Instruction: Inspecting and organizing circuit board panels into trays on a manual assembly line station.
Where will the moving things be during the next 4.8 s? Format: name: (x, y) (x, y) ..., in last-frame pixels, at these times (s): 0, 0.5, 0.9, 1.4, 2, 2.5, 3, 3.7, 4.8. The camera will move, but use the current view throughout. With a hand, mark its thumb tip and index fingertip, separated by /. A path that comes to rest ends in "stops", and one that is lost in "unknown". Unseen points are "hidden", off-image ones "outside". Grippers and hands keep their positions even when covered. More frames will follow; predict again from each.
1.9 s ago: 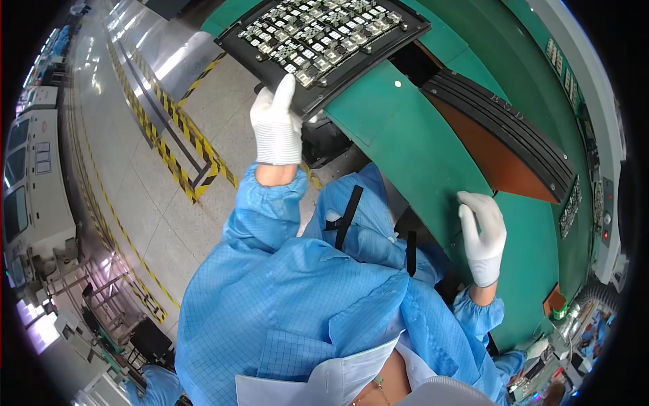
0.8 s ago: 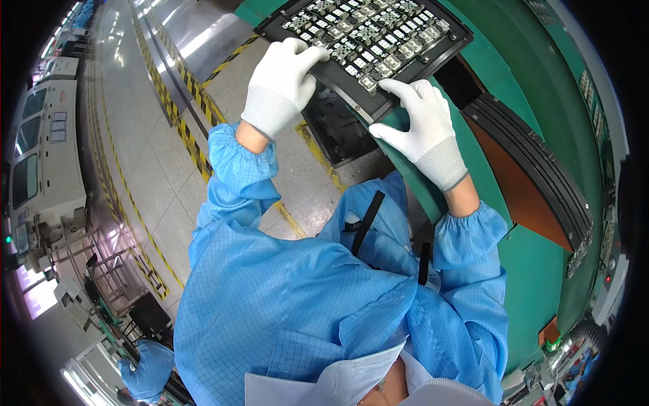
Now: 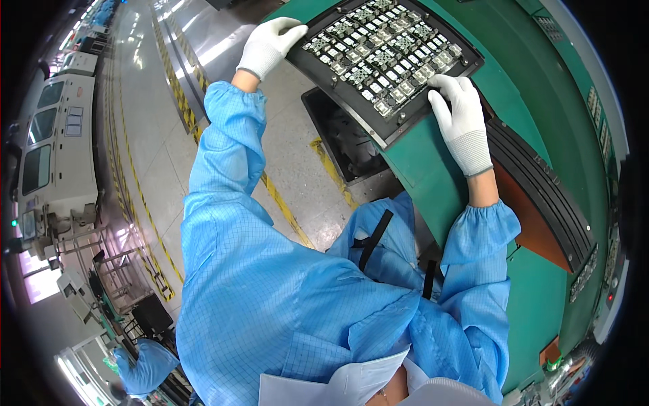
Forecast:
black carrier tray: (379, 61) (395, 62) stops
left hand: (304, 31)/(293, 23) (326, 23)/(315, 11) (347, 4)/outside (374, 2)/outside (410, 4)/outside (427, 21)/(429, 10) (426, 22)/(433, 10) (399, 17)/(391, 13) (324, 74)/(318, 70)
right hand: (435, 95)/(434, 81) (432, 100)/(438, 92) (430, 99)/(434, 90) (432, 103)/(436, 97) (513, 75)/(514, 72) (457, 53)/(473, 54) (458, 46)/(477, 48) (461, 66)/(466, 66) (430, 123)/(435, 122)

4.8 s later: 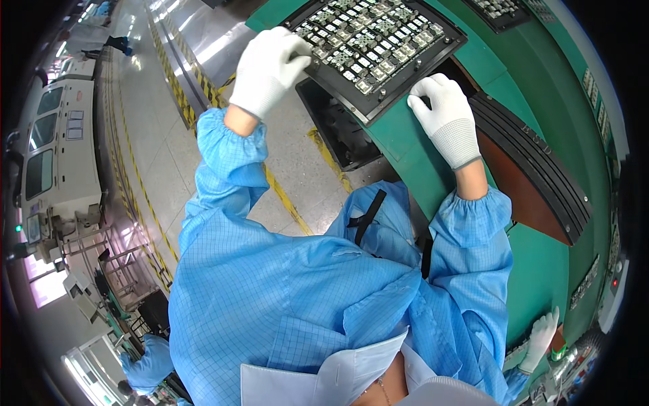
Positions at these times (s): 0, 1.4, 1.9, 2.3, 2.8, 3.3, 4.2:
left hand: (307, 58)/(302, 55) (325, 43)/(318, 40) (331, 27)/(328, 24) (314, 26)/(311, 22) (341, 26)/(337, 22) (340, 22)/(337, 20) (346, 89)/(345, 77)

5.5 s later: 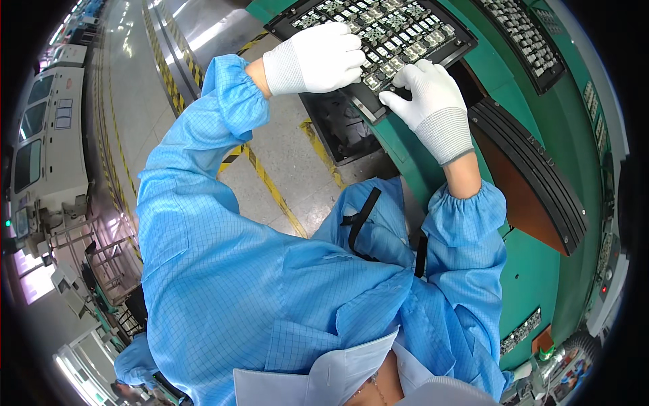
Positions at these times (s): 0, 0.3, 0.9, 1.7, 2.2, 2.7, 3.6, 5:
circuit board panel: (377, 36) (377, 36) (373, 19) (355, 14) (465, 95) (498, 92) (536, 91) (535, 93)
left hand: (351, 79)/(345, 70) (343, 78)/(342, 73) (355, 61)/(351, 42) (270, 86)/(288, 79) (350, 148)/(347, 150) (448, 37)/(483, 20) (437, 175)/(446, 164) (440, 176)/(448, 168)
right hand: (386, 96)/(404, 86) (385, 94)/(404, 83) (393, 72)/(409, 73) (552, 59)/(524, 51) unknown

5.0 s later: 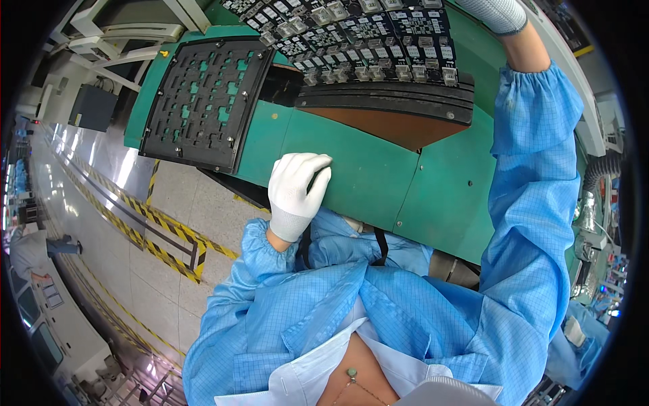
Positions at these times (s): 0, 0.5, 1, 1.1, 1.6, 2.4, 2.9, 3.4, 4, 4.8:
circuit board panel: (355, 36) (363, 37) (399, 22) (366, 25) (310, 61) (369, 32) (286, 33) (350, 40) (357, 35) (338, 123)
left hand: (327, 171)/(326, 160) (326, 171)/(326, 160) (318, 138)/(325, 124) (288, 108)/(313, 86) (219, 80)/(217, 44) (282, 57)/(294, 32) (205, 31)/(207, 16) (292, 17)/(296, 3) (309, 16)/(309, 1) (277, 140)/(266, 115)
right hand: outside outside (489, 1)/(488, 6) outside (462, 80)/(431, 85) (461, 101)/(432, 61) (590, 146)/(569, 176) (488, 154)/(476, 184) (484, 150)/(470, 175) (526, 138)/(527, 106)

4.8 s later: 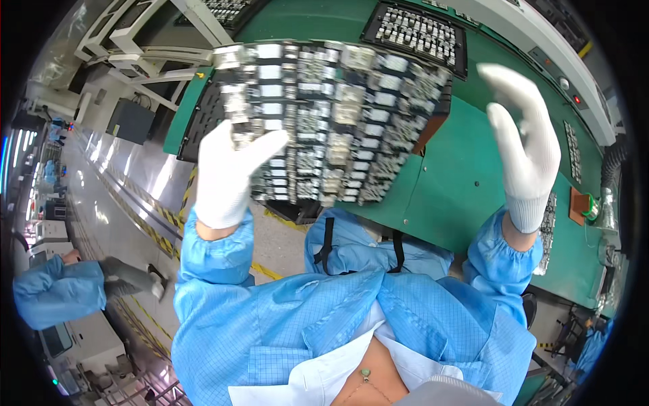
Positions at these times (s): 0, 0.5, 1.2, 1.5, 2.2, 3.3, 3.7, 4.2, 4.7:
circuit board panel: (330, 122) (424, 155) (457, 155) (480, 151) (457, 186) (469, 164) (460, 173) (473, 190) (467, 197)
circuit board half panel: hidden hidden hidden hidden (556, 145) (551, 136) (528, 98) (574, 233) (581, 261)
left hand: (281, 135)/(274, 118) (397, 165)/(392, 153) (438, 164)/(434, 146) (465, 158)/(461, 144) (460, 170)/(469, 171) (471, 140)/(480, 141) (460, 154)/(470, 156) (480, 167)/(487, 170) (474, 175)/(480, 177)
right hand: (495, 109)/(491, 80) (482, 144)/(482, 120) (509, 146)/(516, 136) (526, 141)/(532, 133) (571, 144)/(580, 141) (562, 162)/(569, 158) (537, 123)/(542, 121) (571, 268)/(578, 268) (568, 267)/(574, 264)

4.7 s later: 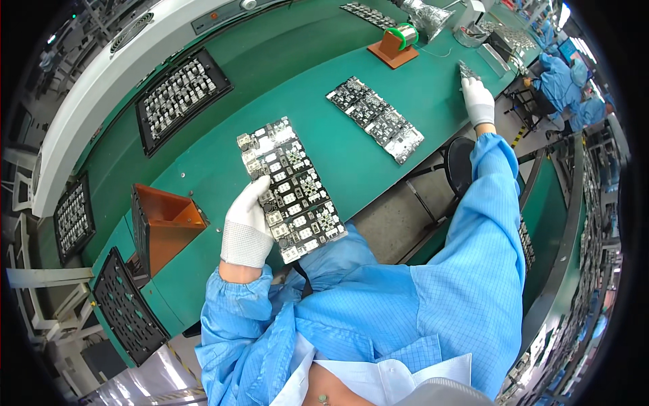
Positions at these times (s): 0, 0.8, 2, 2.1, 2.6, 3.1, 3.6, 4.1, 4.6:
circuit board panel: (291, 190) (373, 107) (416, 102) stops
black carrier tray with circuit boards: (180, 98) (180, 98) (194, 83) (196, 84) (199, 75) (151, 164) (128, 293) (128, 308) (131, 290)
left hand: (264, 179)/(276, 169) (262, 180)/(283, 168) (101, 213)/(112, 204) (108, 206)/(119, 198) (115, 184)/(130, 174) (92, 208)/(96, 195) (125, 385)/(118, 377) (143, 364)/(135, 360) (138, 337)/(131, 333)
right hand: (463, 92)/(465, 84) (413, 130)/(409, 112) (237, 67)/(249, 62) (240, 67)/(250, 62) (221, 61)/(225, 63) (175, 91)/(175, 102) (261, 184)/(259, 175) (259, 172)/(260, 167) (279, 152)/(268, 140)

